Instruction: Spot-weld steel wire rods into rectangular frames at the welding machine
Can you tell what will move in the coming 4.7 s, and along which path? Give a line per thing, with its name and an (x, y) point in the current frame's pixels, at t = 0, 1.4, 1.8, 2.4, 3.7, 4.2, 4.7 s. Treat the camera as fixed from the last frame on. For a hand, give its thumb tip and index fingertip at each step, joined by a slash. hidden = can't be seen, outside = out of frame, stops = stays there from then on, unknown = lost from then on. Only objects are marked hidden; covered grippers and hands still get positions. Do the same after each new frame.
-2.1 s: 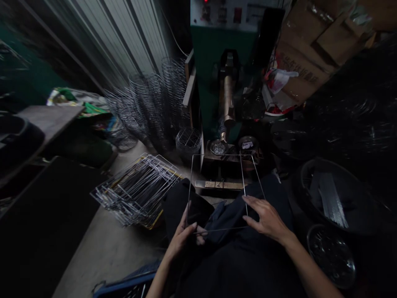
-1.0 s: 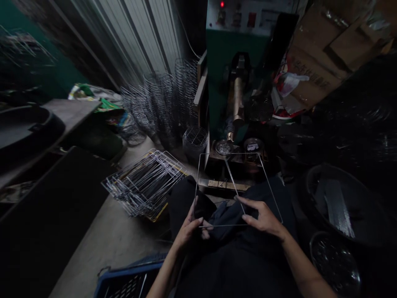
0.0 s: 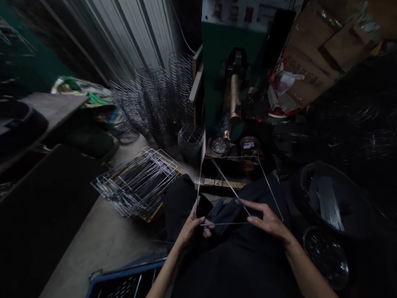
rectangular wire frame: (236, 189) (235, 190) (229, 200) (232, 196) (221, 194) (213, 204) (225, 195)
straight steel rod: (231, 188) (240, 183) (236, 181) (237, 178) hidden hidden (244, 184)
left hand: (205, 217)/(197, 201) (206, 219)/(199, 204) (193, 218)/(190, 218) (221, 163)/(222, 160) (197, 236)/(189, 235) (197, 242)/(193, 231) (185, 233)/(184, 211)

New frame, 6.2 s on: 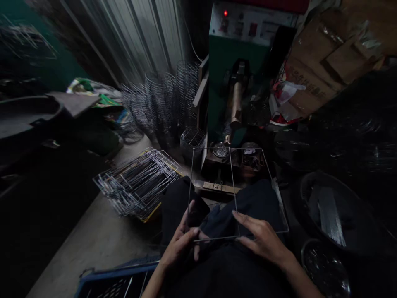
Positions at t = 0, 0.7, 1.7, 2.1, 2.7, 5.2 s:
rectangular wire frame: (233, 191) (234, 187) (233, 185) (232, 185) (227, 137) hidden
straight steel rod: (234, 189) (234, 186) (235, 184) (234, 183) (228, 136) hidden
left hand: (198, 226)/(189, 205) (198, 223)/(190, 201) (198, 223)/(190, 199) (198, 222)/(191, 199) (202, 159)/(196, 146) unknown
right hand: (243, 238)/(233, 212) (244, 233)/(233, 210) (243, 231)/(233, 207) (243, 229)/(232, 206) (237, 163)/(237, 148) (325, 248)/(323, 245)

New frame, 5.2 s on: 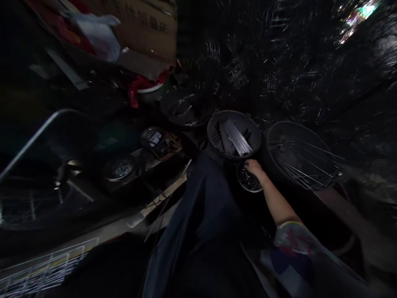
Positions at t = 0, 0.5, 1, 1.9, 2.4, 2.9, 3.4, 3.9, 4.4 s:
rectangular wire frame: hidden hidden (118, 198) (113, 201) (98, 197) (55, 221) (38, 219) (33, 220) (34, 221)
small metal piece: hidden (247, 166) (215, 166) (134, 195) (115, 193) (73, 202) (52, 197) (42, 197) (44, 195)
right hand: (244, 165)/(243, 164) (246, 167)/(245, 164) (217, 167)/(215, 164) (134, 194)/(145, 194) (110, 193)/(124, 193) (64, 206)/(87, 202) (46, 205)/(73, 200) (35, 202)/(64, 198) (33, 199)/(67, 195)

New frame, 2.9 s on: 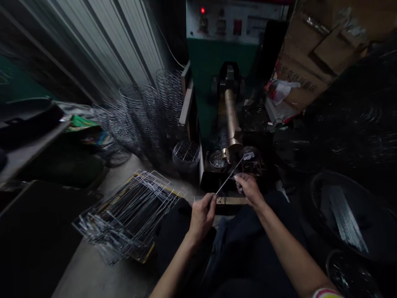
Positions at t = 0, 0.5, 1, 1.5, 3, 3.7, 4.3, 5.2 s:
rectangular wire frame: (227, 181) (225, 175) (224, 174) (223, 174) (222, 175) (49, 237) hidden hidden
small metal piece: (234, 176) (232, 168) (230, 165) (232, 165) (230, 166) hidden hidden hidden
left hand: (216, 197)/(218, 199) (214, 193)/(216, 194) (213, 187)/(216, 189) (213, 184)/(216, 187) (216, 182)/(218, 185) (57, 251)/(73, 245) (108, 273)/(106, 273) (152, 220)/(148, 218)
right hand: (234, 176)/(236, 180) (231, 171)/(234, 175) (230, 167)/(233, 171) (232, 165)/(235, 171) (239, 173)/(240, 180) (218, 235)/(222, 237) (224, 240)/(225, 238) (224, 237)/(225, 237)

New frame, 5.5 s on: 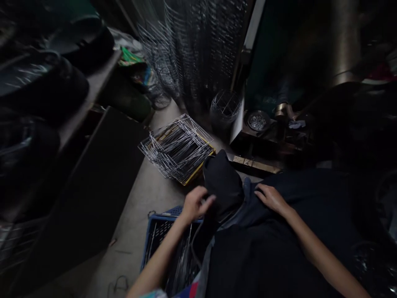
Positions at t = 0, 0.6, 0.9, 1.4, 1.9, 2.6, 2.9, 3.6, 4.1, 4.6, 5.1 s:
rectangular wire frame: (200, 190) (251, 159) (277, 147) (276, 174) (274, 212) (272, 214) (275, 206) (327, 135) (288, 141) (277, 204) (270, 205)
straight steel rod: hidden hidden hidden outside outside (337, 175) (338, 178) outside outside (396, 207) (367, 200)
left hand: (212, 195)/(209, 195) (244, 155)/(241, 155) (297, 156)/(291, 152) unknown
right hand: (256, 192)/(255, 191) (384, 197)/(378, 196) (374, 212)/(380, 216) (379, 214)/(382, 213) outside (343, 204)/(334, 194) (344, 204)/(333, 195) outside/(388, 213) outside outside/(392, 228) (362, 241)/(362, 216)

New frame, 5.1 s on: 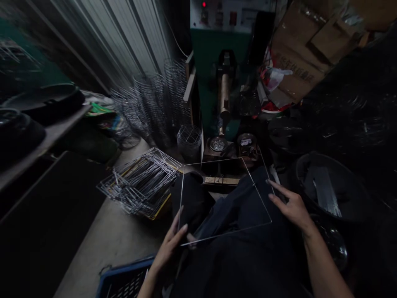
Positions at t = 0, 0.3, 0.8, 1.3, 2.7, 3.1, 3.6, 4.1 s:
rectangular wire frame: (220, 197) (212, 187) (216, 184) (228, 184) (233, 178) (232, 175) (232, 172) (227, 151)
straight steel rod: (266, 170) (259, 177) (237, 172) (219, 182) (231, 175) (231, 171) (231, 169) (228, 152)
left hand: (188, 224)/(183, 208) (188, 218)/(178, 205) (193, 214)/(181, 202) (199, 213)/(189, 201) (202, 208)/(192, 195) (203, 204)/(192, 191) (202, 202)/(193, 188) unknown
right hand: (271, 196)/(269, 181) (261, 201)/(258, 183) (239, 199)/(236, 184) (235, 211)/(227, 194) (244, 217)/(234, 198) (243, 213)/(234, 195) (243, 210)/(233, 193) (236, 186)/(230, 173)

